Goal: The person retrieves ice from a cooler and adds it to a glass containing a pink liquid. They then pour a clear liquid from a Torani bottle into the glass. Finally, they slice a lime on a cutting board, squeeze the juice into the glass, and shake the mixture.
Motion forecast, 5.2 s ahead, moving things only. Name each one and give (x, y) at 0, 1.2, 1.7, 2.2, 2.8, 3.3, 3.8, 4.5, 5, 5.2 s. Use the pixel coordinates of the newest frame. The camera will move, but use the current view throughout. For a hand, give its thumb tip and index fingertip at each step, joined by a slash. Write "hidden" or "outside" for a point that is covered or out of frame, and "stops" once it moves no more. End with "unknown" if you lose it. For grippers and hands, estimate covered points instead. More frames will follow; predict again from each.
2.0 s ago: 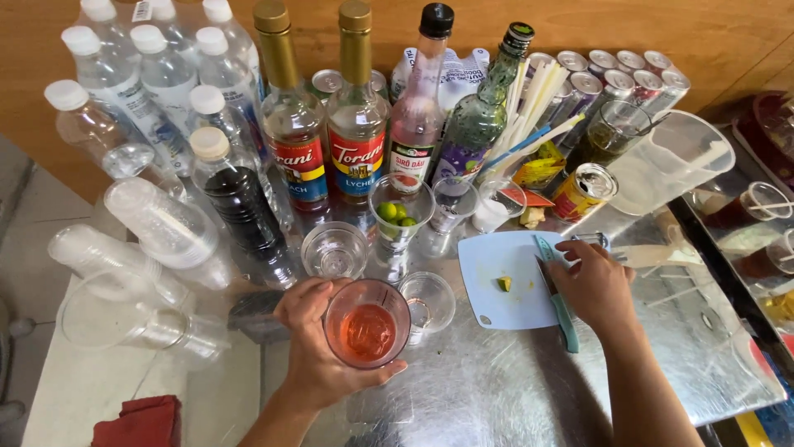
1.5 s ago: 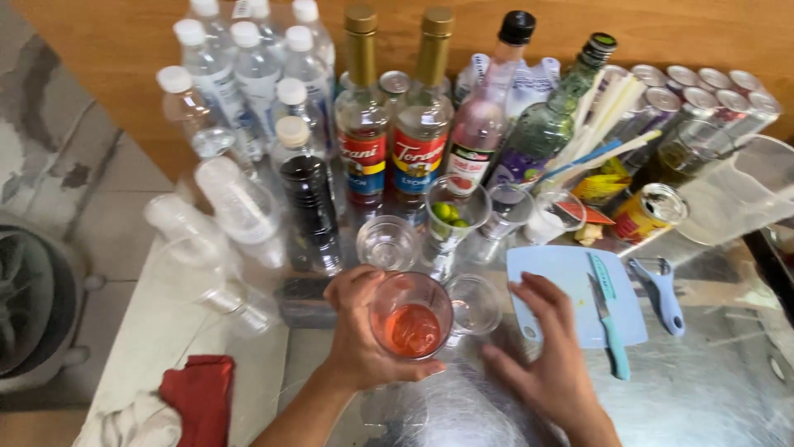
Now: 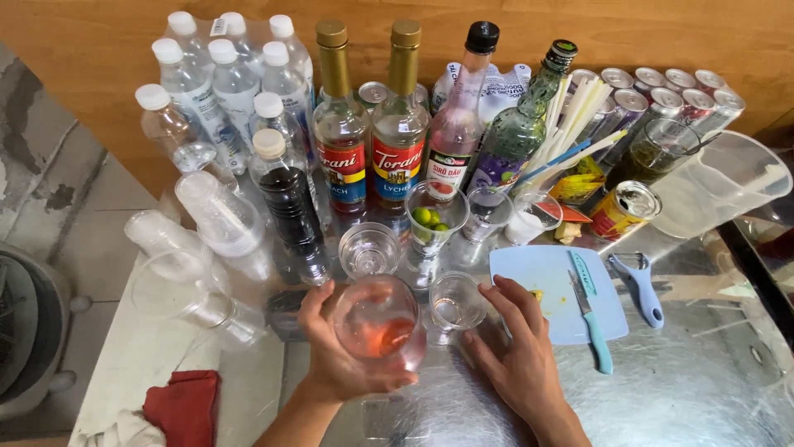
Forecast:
clear plastic shaker cup with pink liquid: (377, 325) (427, 344) (415, 339) (393, 300) (379, 353) (378, 337) (385, 332) (379, 348) (391, 347) (382, 352)
clear plastic domed shaker lid: (368, 251) (368, 251) (353, 280) (403, 215) (410, 272) (396, 261) (393, 267) (410, 311) (405, 312) (399, 321)
left hand: (415, 383)/(335, 291) (423, 401)/(417, 292) (401, 404)/(421, 301) (406, 354)/(388, 267) (394, 370)/(377, 270) (398, 348)/(348, 249) (410, 358)/(350, 253) (398, 395)/(377, 274) (410, 389)/(408, 283) (408, 393)/(401, 289)
right hand: (468, 335)/(483, 289) (474, 254)/(496, 211) (367, 304)/(317, 252) (391, 263)/(404, 141) (391, 320)/(399, 221) (366, 285)/(383, 221) (366, 312)/(401, 212) (383, 311)/(392, 275) (379, 319)/(381, 264) (379, 325)/(387, 271)

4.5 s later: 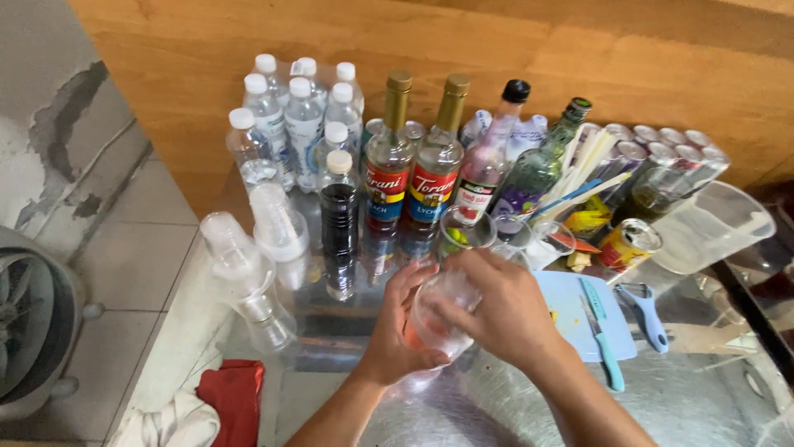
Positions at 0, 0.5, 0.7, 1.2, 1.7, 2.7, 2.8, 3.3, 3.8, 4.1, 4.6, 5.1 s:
clear plastic shaker cup with pink liquid: (428, 329) (435, 331) (426, 337) (433, 332) (430, 340) (490, 209) (502, 192) (539, 180) (533, 172) (528, 174) (531, 163) (531, 164)
clear plastic domed shaker lid: (449, 304) (447, 301) (441, 309) (452, 312) (446, 322) (571, 156) (589, 145) (637, 145) (623, 143) (620, 135) (639, 143) (630, 144)
left hand: (446, 367)/(425, 268) (454, 364)/(448, 279) (451, 370)/(441, 286) (452, 371)/(442, 286) (443, 386)/(435, 289) (501, 252)/(460, 189) (516, 255)/(469, 178) (438, 170)/(433, 149) (459, 185)/(445, 159) (470, 192)/(452, 162) (490, 208)/(459, 163) (483, 201)/(458, 158)
right hand: (431, 298)/(439, 269) (429, 303)/(432, 258) (430, 307)/(435, 265) (446, 314)/(445, 277) (431, 335)/(447, 272) (565, 192)/(603, 121) (564, 189)/(615, 122) (600, 158)/(665, 147) (575, 171)/(644, 146) (552, 170)/(636, 130) (551, 172)/(640, 145) (548, 172)/(629, 142)

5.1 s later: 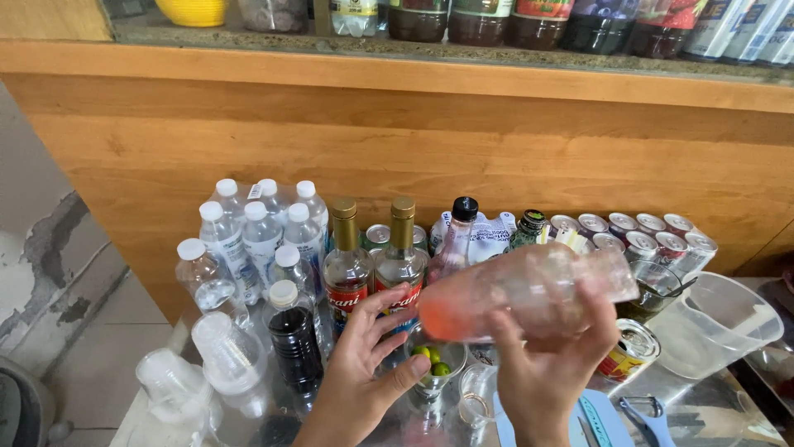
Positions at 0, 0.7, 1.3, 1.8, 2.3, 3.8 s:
clear plastic shaker cup with pink liquid: (481, 302) (479, 301) (472, 312) (481, 313) (476, 320) (428, 379)
clear plastic domed shaker lid: (586, 281) (579, 277) (572, 273) (580, 275) (574, 275) (444, 314)
left hand: (425, 356)/(406, 292) (416, 350)/(403, 292) (417, 351)/(404, 299) (420, 353)/(406, 298) (419, 351)/(409, 299) (452, 437)/(404, 291)
right hand: (502, 312)/(583, 279) (508, 312)/(590, 277) (516, 311)/(587, 272) (531, 314)/(604, 273) (531, 310)/(599, 274) (445, 402)/(450, 324)

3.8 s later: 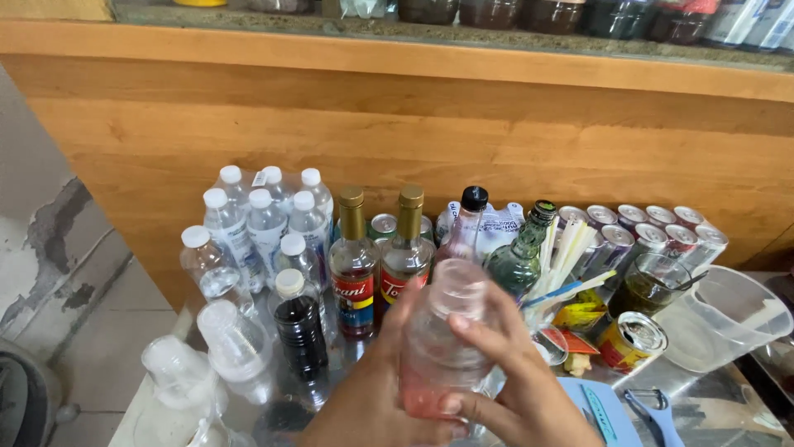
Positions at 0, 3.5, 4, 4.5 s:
clear plastic shaker cup with pink liquid: (438, 370) (368, 351) (489, 325) (429, 351)
clear plastic domed shaker lid: (455, 304) (286, 273) (371, 317) (520, 303)
left hand: (463, 428)/(413, 280) (381, 348)/(274, 279) (377, 340)/(336, 256) (445, 422)/(398, 293)

